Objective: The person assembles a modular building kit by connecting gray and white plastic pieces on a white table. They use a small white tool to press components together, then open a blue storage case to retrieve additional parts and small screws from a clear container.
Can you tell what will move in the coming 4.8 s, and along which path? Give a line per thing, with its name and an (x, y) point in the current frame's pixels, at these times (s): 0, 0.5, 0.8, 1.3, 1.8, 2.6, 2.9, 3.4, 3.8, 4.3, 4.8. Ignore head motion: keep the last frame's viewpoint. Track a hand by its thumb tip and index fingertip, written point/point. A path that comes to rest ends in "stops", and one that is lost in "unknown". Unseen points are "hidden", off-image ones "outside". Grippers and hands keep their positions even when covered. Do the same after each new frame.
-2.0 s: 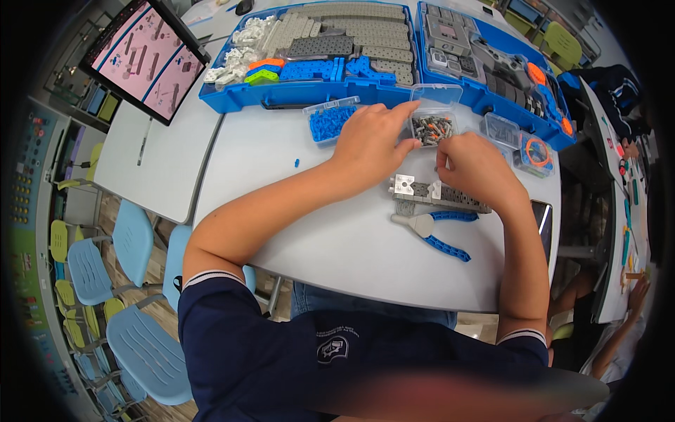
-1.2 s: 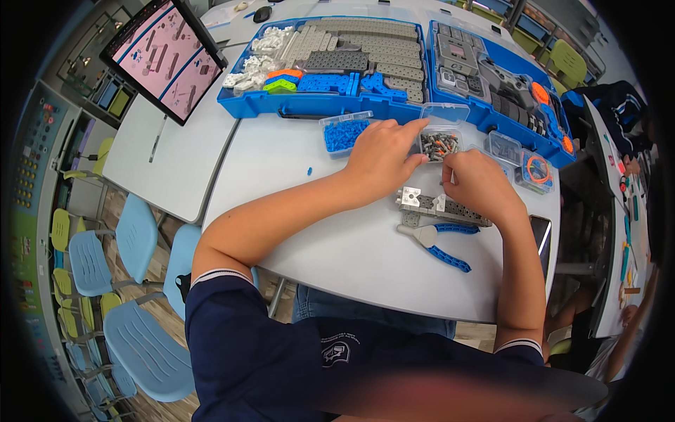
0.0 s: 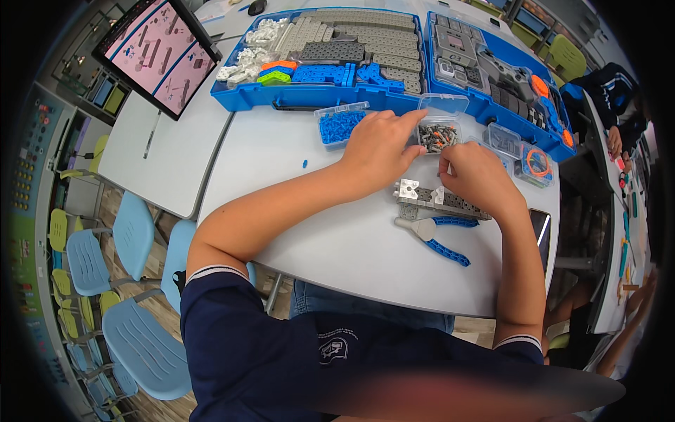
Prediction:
right hand: (451, 175)/(451, 175) (448, 174)/(450, 174) (457, 153)/(458, 147) (456, 133)/(453, 130) (456, 129)/(455, 123) (443, 137)/(441, 131) (448, 132)/(450, 125) (457, 130)/(457, 121) (455, 137)/(452, 132) (448, 136)/(445, 128) (449, 139)/(448, 136)

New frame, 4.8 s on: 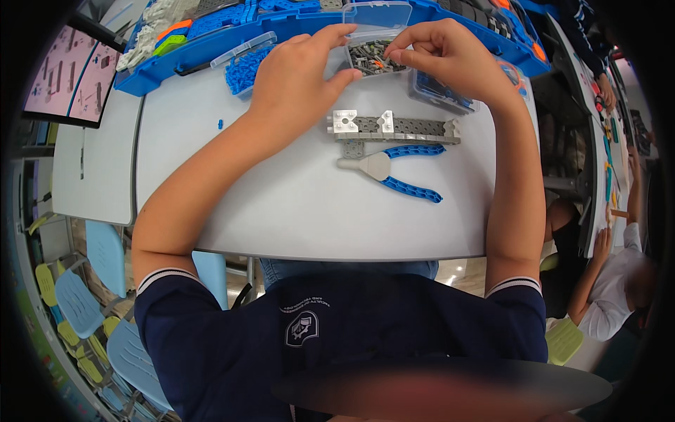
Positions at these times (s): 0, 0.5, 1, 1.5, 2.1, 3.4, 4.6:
short gray pin: (385, 57) (386, 69) (390, 71) (398, 90) (384, 102) stops
right hand: (391, 55)/(390, 53) (392, 69)/(388, 66) (393, 71)/(386, 69) (398, 83)/(395, 83) (422, 125)/(414, 123) (387, 52)/(391, 54) (383, 52)/(393, 51)

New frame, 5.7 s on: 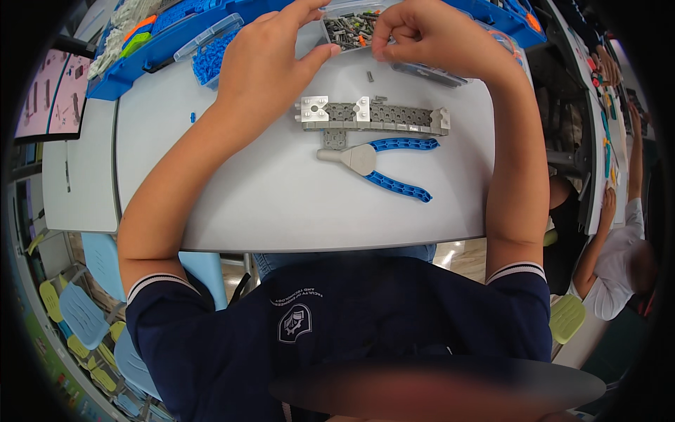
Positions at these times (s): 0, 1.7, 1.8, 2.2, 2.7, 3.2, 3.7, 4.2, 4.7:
short gray pin: (377, 57) (377, 88) (377, 88) (377, 88) (377, 88) (377, 88) (377, 88) hidden hidden
small orange connector: (362, 41) (362, 41) (362, 41) (362, 49) (362, 57) (362, 65) stops
right hand: (385, 54)/(385, 53) (376, 22)/(378, 22) (373, 23)/(375, 23) (368, 28)/(366, 26) (364, 29)/(368, 30) (365, 30)/(368, 35) (377, 35)/(378, 34) (372, 24)/(374, 20) (362, 31)/(363, 30)

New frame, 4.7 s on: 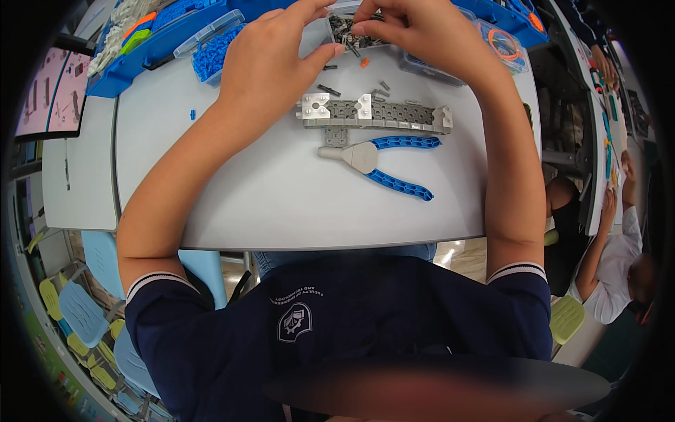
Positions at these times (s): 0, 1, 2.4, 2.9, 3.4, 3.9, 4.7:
right hand: (365, 29)/(365, 27) (377, 25)/(375, 25) (364, 37)/(372, 39) (377, 31)/(382, 32) (381, 22)/(386, 26) (382, 16)/(389, 16) (397, 32)/(401, 38)

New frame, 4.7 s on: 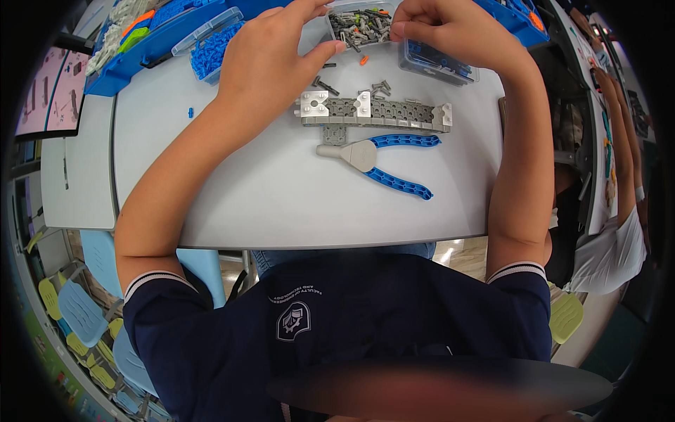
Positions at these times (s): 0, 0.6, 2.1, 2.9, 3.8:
left hand: (338, 45)/outside (337, 46)/outside (318, 86)/(318, 80) (344, 38)/(340, 19) (336, 48)/(297, 21)
right hand: (396, 29)/(400, 35) (393, 15)/(396, 21) (403, 45)/(406, 49) (425, 76)/(425, 81) (382, 14)/(386, 15)

